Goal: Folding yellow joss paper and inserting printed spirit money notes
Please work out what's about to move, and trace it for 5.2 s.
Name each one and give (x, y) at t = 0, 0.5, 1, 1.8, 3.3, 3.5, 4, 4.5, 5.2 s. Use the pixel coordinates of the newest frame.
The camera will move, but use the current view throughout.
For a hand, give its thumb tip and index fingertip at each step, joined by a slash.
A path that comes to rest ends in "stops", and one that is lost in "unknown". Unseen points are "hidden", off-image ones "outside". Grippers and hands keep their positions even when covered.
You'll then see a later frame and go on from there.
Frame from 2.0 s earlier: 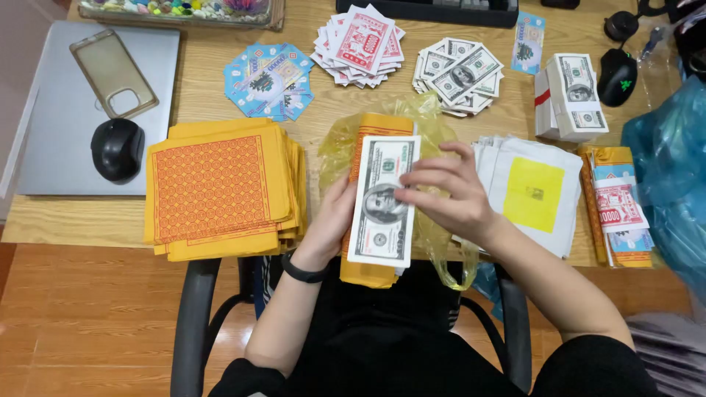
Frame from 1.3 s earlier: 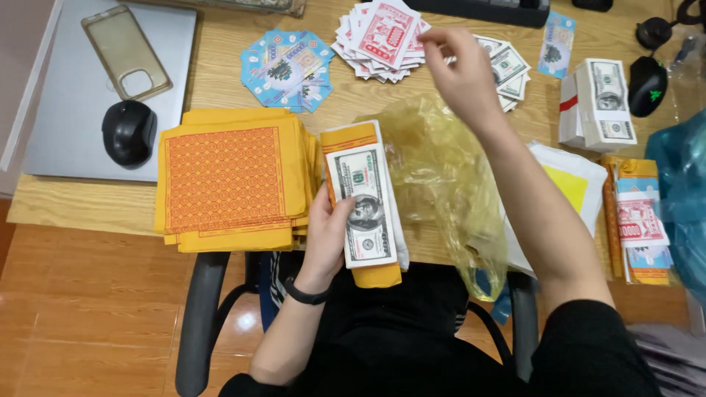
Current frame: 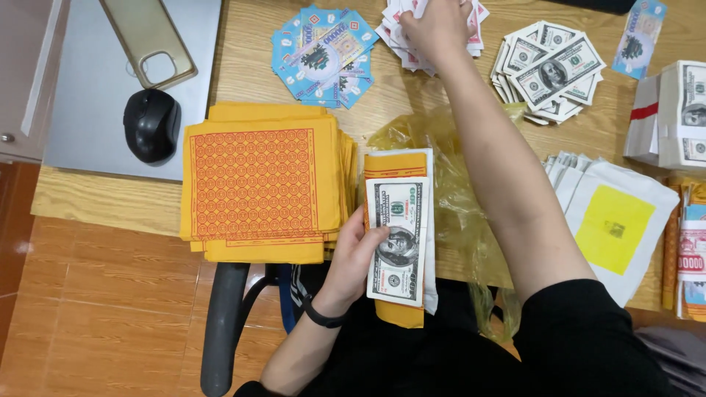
folded yellow joss paper bundle with dollar note: (399, 238) (402, 238) (399, 241) (365, 194) (355, 214) (355, 215) (400, 195) (437, 212) (427, 198)
blue spirit money note: (328, 54) (328, 54) (314, 54) (413, 157) (383, 158) (384, 157) hidden hidden hidden
red and white 500000 spirit money note: (445, 22) (445, 22) (445, 22) (445, 22) (444, 24) (435, 22) (510, 140) (494, 223) (486, 214)
left hand: (387, 229)/(392, 206) (389, 228)/(394, 207) (385, 231)/(391, 207) (353, 202)/(348, 175) (345, 215)/(341, 187) (341, 216)/(339, 188) (384, 188)/(376, 158) (425, 193)/(399, 170) (422, 202)/(410, 168)
right hand: (409, 17)/(427, 5) (351, 54)/(340, 25) (341, 65)/(321, 50) (429, 198)/(416, 201) (426, 22)/(428, 12) (441, 21)/(442, 6) (508, 126)/(519, 40) (499, 210)/(485, 172) (492, 205)/(496, 197)

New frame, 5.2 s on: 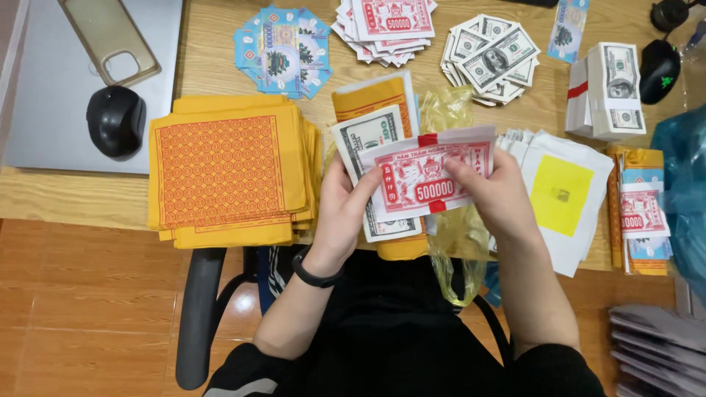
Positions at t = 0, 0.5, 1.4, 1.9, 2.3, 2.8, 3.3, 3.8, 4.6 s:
folded yellow joss paper bundle with dollar note: (382, 165) (361, 169) (391, 195) (402, 201) (418, 205) (319, 191) (332, 204) (340, 208) (381, 230)
red and white 500000 spirit money note: (435, 174) (421, 175) (418, 226) (422, 244) (441, 241) (349, 215) (355, 227) (361, 233) (397, 255)
yellow plastic bag: (452, 221) (452, 221) (452, 221) (452, 221) (452, 221) (452, 221) (409, 128) (427, 122) (473, 145)
left hand: (377, 168)/(365, 139) (360, 177)/(333, 142) (386, 204)/(374, 171) (384, 215)/(383, 176) (406, 242)/(395, 196) (313, 209)/(310, 180) (320, 215)/(319, 186) (331, 219)/(335, 195) (369, 227)/(380, 212)
right hand: (438, 164)/(443, 159) (462, 202)/(493, 161) (429, 202)/(421, 177) (407, 222)/(429, 199) (404, 222)/(437, 204) (487, 235)/(477, 225) (414, 158)/(414, 157) (422, 138)/(417, 134) (400, 234)/(401, 227)

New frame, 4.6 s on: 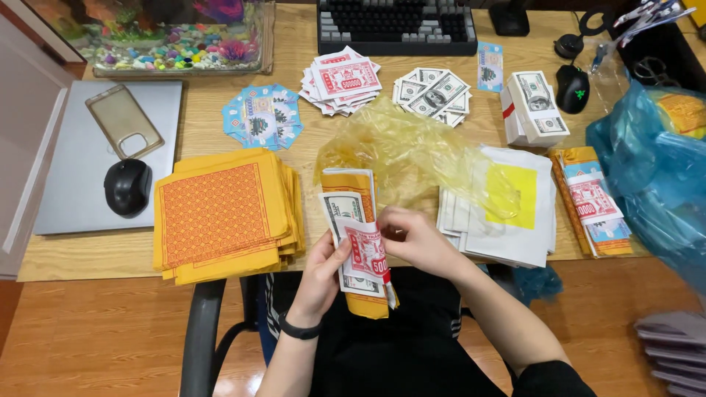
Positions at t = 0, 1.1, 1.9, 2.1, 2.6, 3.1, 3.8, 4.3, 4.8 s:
folded yellow joss paper bundle with dollar note: (357, 240) (374, 224) (360, 189) (359, 192) (402, 228) (440, 173) (412, 173) (374, 220) (421, 224)
red and white 500000 spirit money note: (365, 249) (382, 236) hidden hidden hidden (435, 192) (413, 184) (385, 230) (427, 227)
left hand: (345, 238)/(355, 226) (367, 234)/(366, 213) (399, 214)/(388, 210) (388, 225)/(386, 230) (307, 231)/(329, 217) (393, 221)/(388, 174) (377, 205)/(372, 165) (373, 215)/(359, 188) (355, 201)/(352, 180)
right hand: (373, 242)/(374, 235) (389, 230)/(389, 206) (385, 204)/(388, 198) (388, 211)/(389, 206) (394, 235)/(405, 220) (455, 172)/(460, 165) (427, 185)/(413, 179) (397, 228)/(397, 229) (472, 249)/(473, 232)

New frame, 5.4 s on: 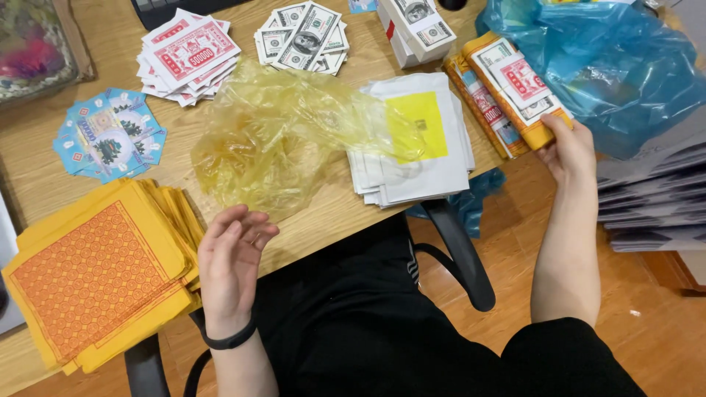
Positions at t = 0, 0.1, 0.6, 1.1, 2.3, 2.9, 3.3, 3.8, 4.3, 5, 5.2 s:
folded yellow joss paper bundle with dollar note: (516, 89) (512, 94) (488, 85) (492, 86) (499, 88) stops
red and white 500000 spirit money note: (522, 81) (518, 85) (496, 87) (497, 81) (505, 81) stops
yellow plastic bag: (289, 135) (289, 135) (289, 135) (289, 135) (289, 135) (289, 135) (289, 135) (259, 156) (248, 154) stops
blue plastic bag: (601, 68) (601, 68) (601, 68) (601, 68) (605, 55) (592, 52) (490, 79) stops
left hand: (240, 226)/(246, 212) (237, 229)/(243, 215) (235, 233)/(238, 225) (221, 245)/(223, 239) (240, 242)/(242, 236) (242, 239)/(244, 235) (278, 223)/(287, 213) (283, 214)/(283, 197) (173, 267)/(172, 254) (140, 311)/(121, 296) (120, 308)/(119, 300)
right hand: (544, 113)/(545, 112) (542, 118)/(547, 112) (472, 116)/(504, 70) (472, 96)/(504, 62) outside (581, 26)/(585, 25) (422, 73)/(419, 61) (333, 173)/(323, 160) (377, 153)/(367, 152) (354, 166)/(350, 178) (361, 159)/(356, 173)

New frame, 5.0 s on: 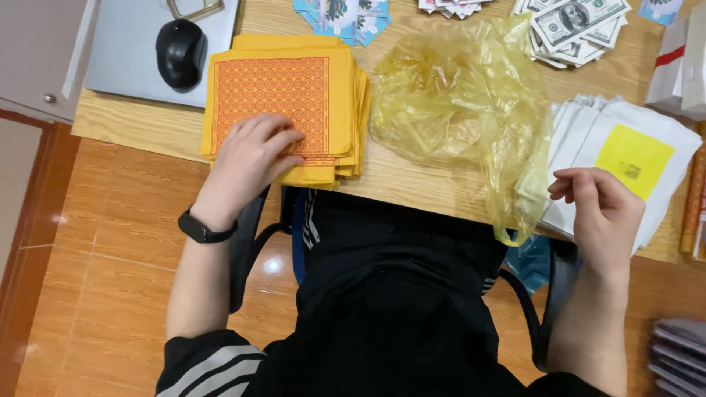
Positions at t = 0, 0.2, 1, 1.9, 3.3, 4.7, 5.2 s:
yellow joss paper sheets with red pattern: (276, 108) (277, 100) (463, 173) (437, 188) (437, 190) (452, 246) (506, 232)
white joss paper sheets with yellow square: (631, 165) (631, 165) (631, 165) (632, 172) (585, 204) (483, 266) (500, 260)
left hand: (302, 160)/(298, 138) (295, 148)/(297, 141) (411, 180)/(409, 172) (422, 177)/(418, 164) (412, 169)/(426, 165) (450, 269)/(492, 247) (436, 238)/(447, 219)
right hand: (582, 168)/(557, 176) (592, 167)/(566, 176) (520, 203)/(514, 205) (583, 165)/(622, 131) (664, 210)/(663, 164) (506, 270)/(490, 245) (596, 273)/(557, 242)

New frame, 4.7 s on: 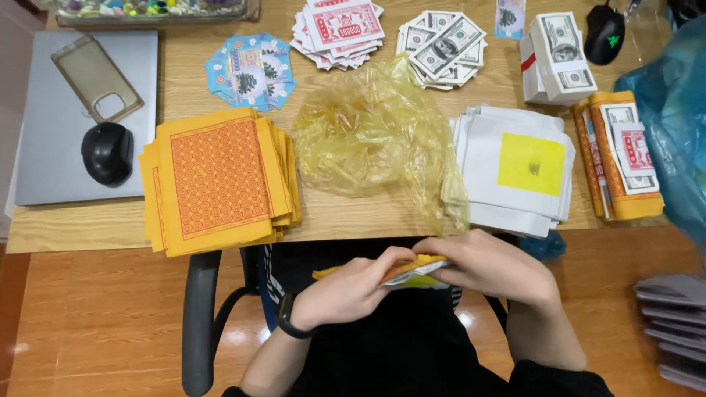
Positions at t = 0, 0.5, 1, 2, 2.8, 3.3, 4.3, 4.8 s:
yellow joss paper sheets with red pattern: (386, 266) (431, 240) (435, 231) (462, 287) (396, 224) (409, 235) (375, 222) (365, 210)
white joss paper sheets with yellow square: (417, 277) (434, 269) (424, 268) (423, 332) (419, 248) (417, 182) (395, 258) (385, 239)
left hand: (385, 287)/(416, 257) (371, 262)/(378, 243) (380, 265)/(391, 253) (377, 306)/(411, 266) (386, 204)/(394, 194) (397, 221)/(394, 194) (360, 215)/(369, 208) (352, 203)/(361, 202)
right hand: (435, 275)/(417, 256) (507, 256)/(477, 238) (472, 263)/(463, 255) (506, 257)/(484, 256) (443, 201)/(449, 152) (431, 205)/(417, 191) (470, 55)/(455, 35) (463, 62)/(444, 44)

